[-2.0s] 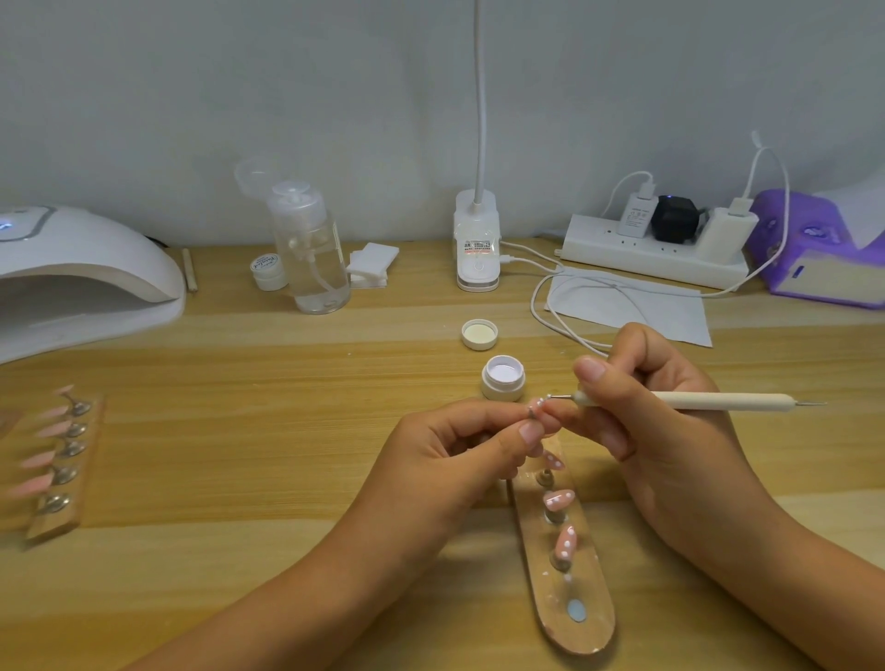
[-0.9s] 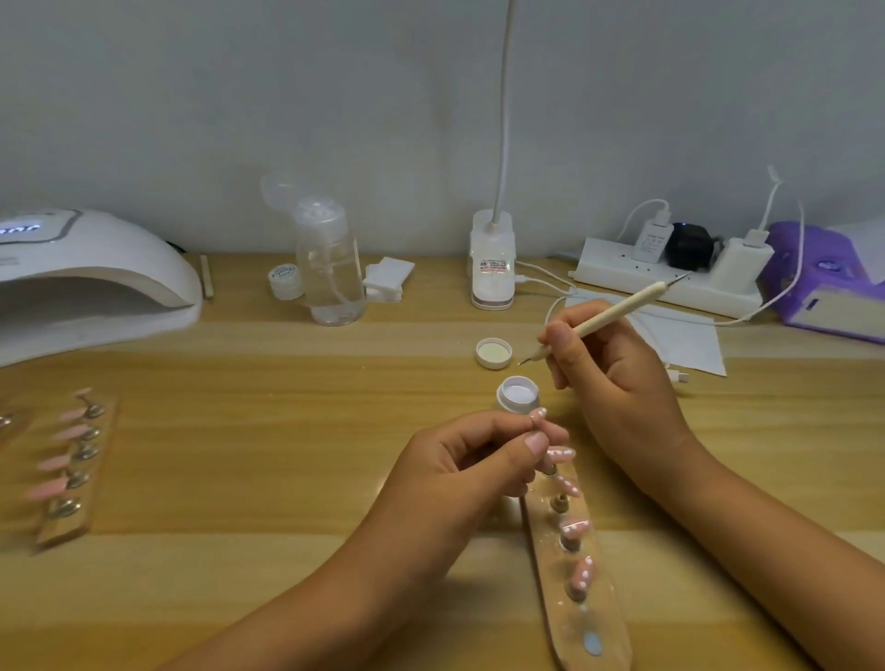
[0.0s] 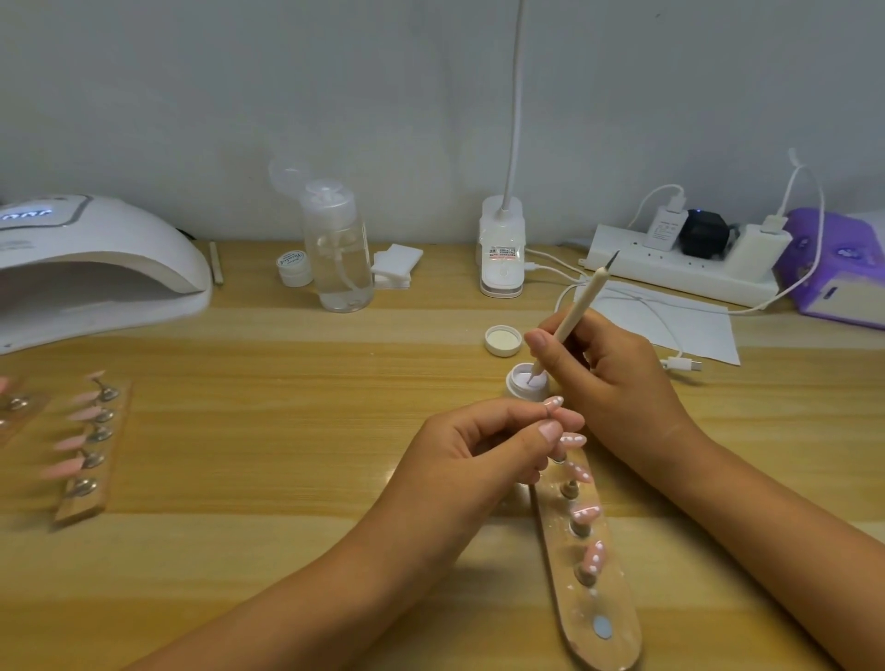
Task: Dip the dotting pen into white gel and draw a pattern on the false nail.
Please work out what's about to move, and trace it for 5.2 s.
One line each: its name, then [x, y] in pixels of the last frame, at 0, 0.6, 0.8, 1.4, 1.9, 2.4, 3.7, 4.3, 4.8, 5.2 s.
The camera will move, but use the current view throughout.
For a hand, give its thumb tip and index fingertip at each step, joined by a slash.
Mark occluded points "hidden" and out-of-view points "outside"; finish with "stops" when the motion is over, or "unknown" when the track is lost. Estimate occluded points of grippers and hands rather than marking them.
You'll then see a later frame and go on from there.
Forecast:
cream dotting pen: [573, 317] [669, 266] [734, 333] [747, 414] [732, 423] [726, 426] [720, 429] stops
small white-dotted pink false nail on metal stand: [553, 405] [549, 406] [553, 408] [558, 410] [563, 414] [571, 421] stops
left hand: [555, 426]/[585, 414] [556, 426]/[583, 404] [558, 429]/[584, 412] [564, 435]/[590, 437] [562, 440]/[591, 430] [567, 449]/[588, 434] stops
right hand: [531, 331]/[529, 342] [606, 267]/[615, 270] [650, 324]/[674, 337] [640, 384]/[664, 396] [623, 379]/[660, 416] [637, 393]/[658, 425] [637, 396]/[656, 426] [621, 393]/[656, 429] [633, 397]/[649, 426] [631, 400]/[649, 426]

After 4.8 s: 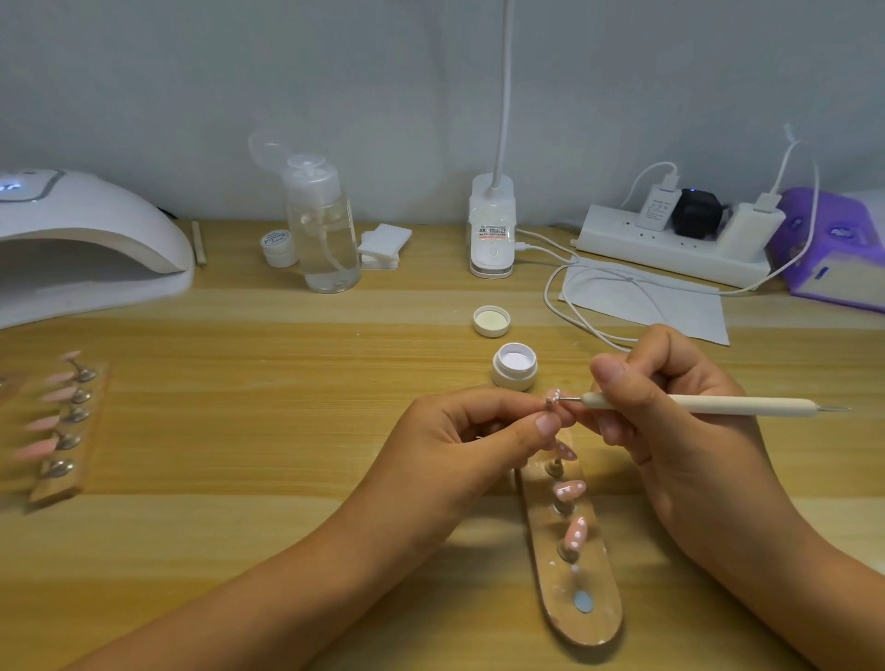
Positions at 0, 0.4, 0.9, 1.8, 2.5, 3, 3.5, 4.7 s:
cream dotting pen: [700, 404] [696, 405] [698, 404] [716, 384] [723, 368] [723, 367] [702, 323] [550, 298]
small white-dotted pink false nail on metal stand: [553, 398] [553, 399] [552, 398] [547, 392] [621, 636] [595, 602] stops
white-dotted pink false nail on metal stand: [567, 494] [567, 494] [567, 494] [567, 494] [567, 494] [567, 494] [570, 499] [497, 361]
left hand: [550, 423]/[567, 409] [551, 424]/[570, 410] [553, 425]/[571, 409] [551, 424]/[568, 398] [618, 586]/[577, 587] [560, 551]/[532, 558] [573, 516]/[582, 498] [501, 385]/[516, 368]
right hand: [616, 372]/[633, 403] [614, 375]/[633, 403] [611, 373]/[634, 401] [629, 331]/[660, 385] [660, 309]/[673, 344] [660, 302]/[673, 341] [647, 330]/[613, 308] [516, 310]/[510, 326]

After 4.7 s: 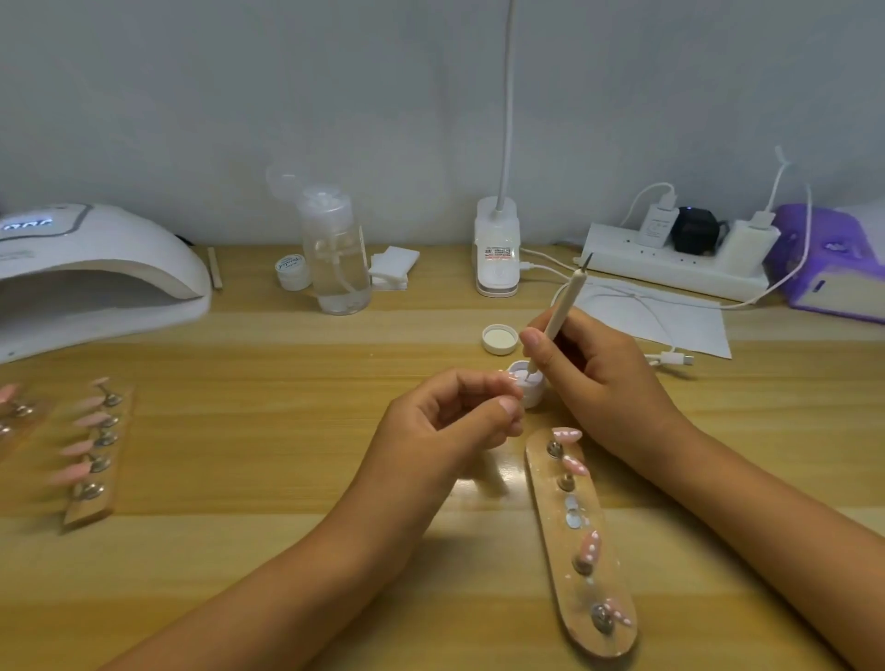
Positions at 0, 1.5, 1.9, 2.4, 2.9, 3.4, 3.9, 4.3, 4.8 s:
cream dotting pen: [557, 318] [696, 402] [686, 411] [683, 409] [682, 411] [683, 411] [690, 407] [683, 413] [678, 415]
white-dotted pink false nail on metal stand: [509, 380] [539, 410] [541, 413] [543, 415] stops
left hand: [513, 404]/[527, 387] [542, 433]/[566, 415] [547, 434]/[567, 428] [548, 436]/[570, 426] stops
right hand: [525, 331]/[519, 346] [619, 359]/[653, 395] [605, 374]/[644, 406] [600, 373]/[638, 403] [598, 375]/[638, 405] [597, 375]/[640, 405] [604, 367]/[642, 397] [603, 376]/[640, 409] [601, 381]/[635, 411]

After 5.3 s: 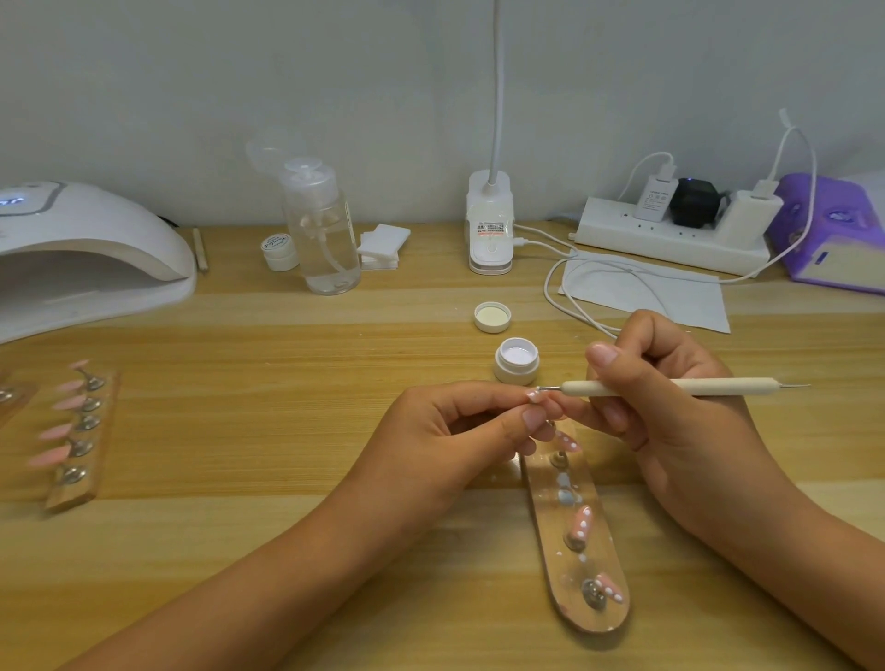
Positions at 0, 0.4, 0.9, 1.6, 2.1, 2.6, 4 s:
right hand: [591, 352]/[630, 385] [589, 352]/[630, 385] [599, 343]/[637, 378] [590, 354]/[633, 389] [590, 356]/[631, 389] [590, 356]/[629, 386] [595, 372]/[640, 404]

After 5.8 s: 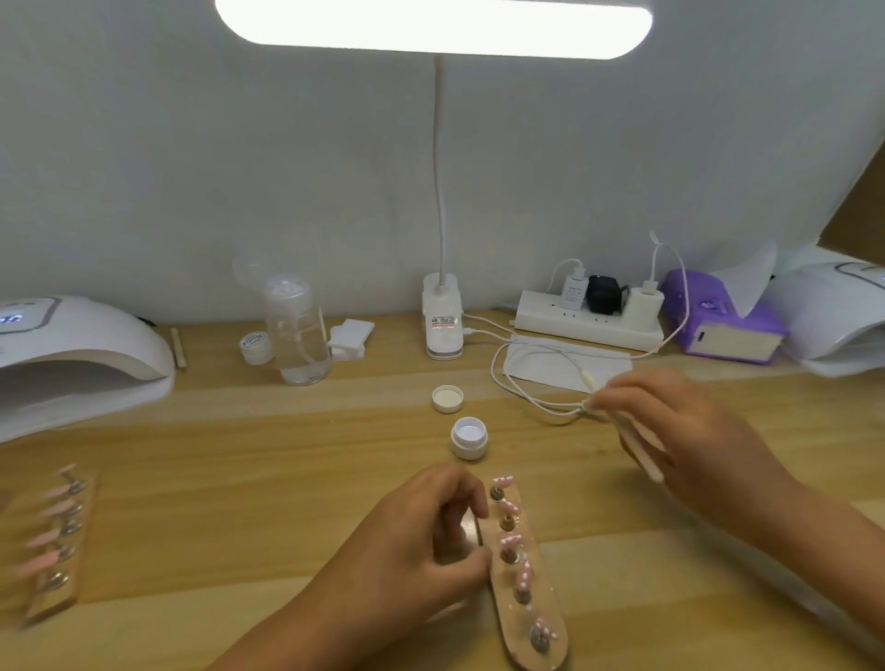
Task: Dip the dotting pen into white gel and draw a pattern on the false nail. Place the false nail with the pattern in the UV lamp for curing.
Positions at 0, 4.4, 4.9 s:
cream dotting pen: [622, 427] [555, 459] [555, 459]

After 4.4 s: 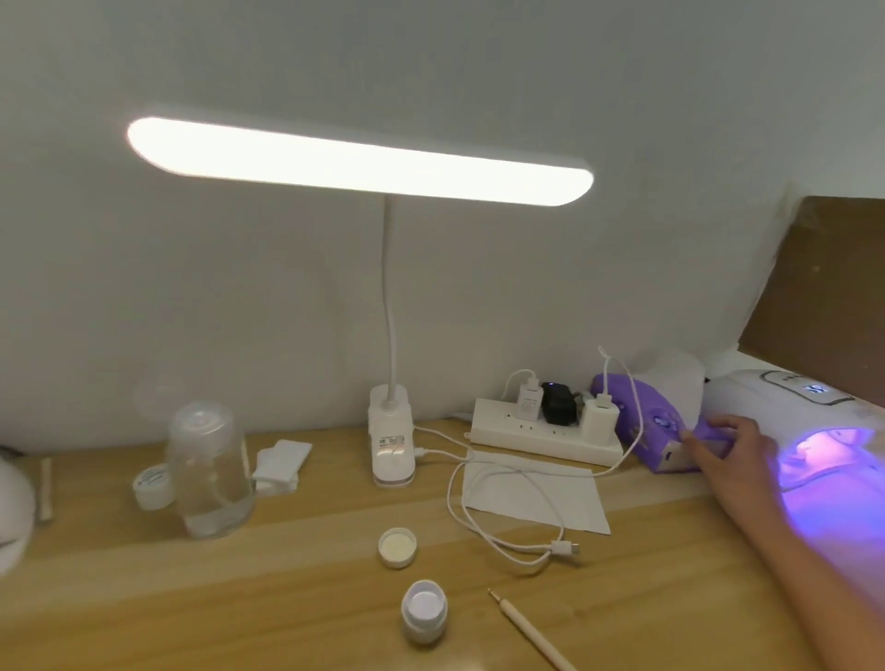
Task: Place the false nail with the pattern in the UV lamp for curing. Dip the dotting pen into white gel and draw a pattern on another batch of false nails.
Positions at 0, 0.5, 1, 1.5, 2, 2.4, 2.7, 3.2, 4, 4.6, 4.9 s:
cream dotting pen: [536, 636] [536, 636] [536, 636] [536, 636] [560, 576] [590, 521] [576, 516] [585, 527] [662, 544] [530, 494] [532, 507]
plain pink false nail on metal stand: hidden outside outside outside outside outside outside outside outside [459, 655] [387, 551]

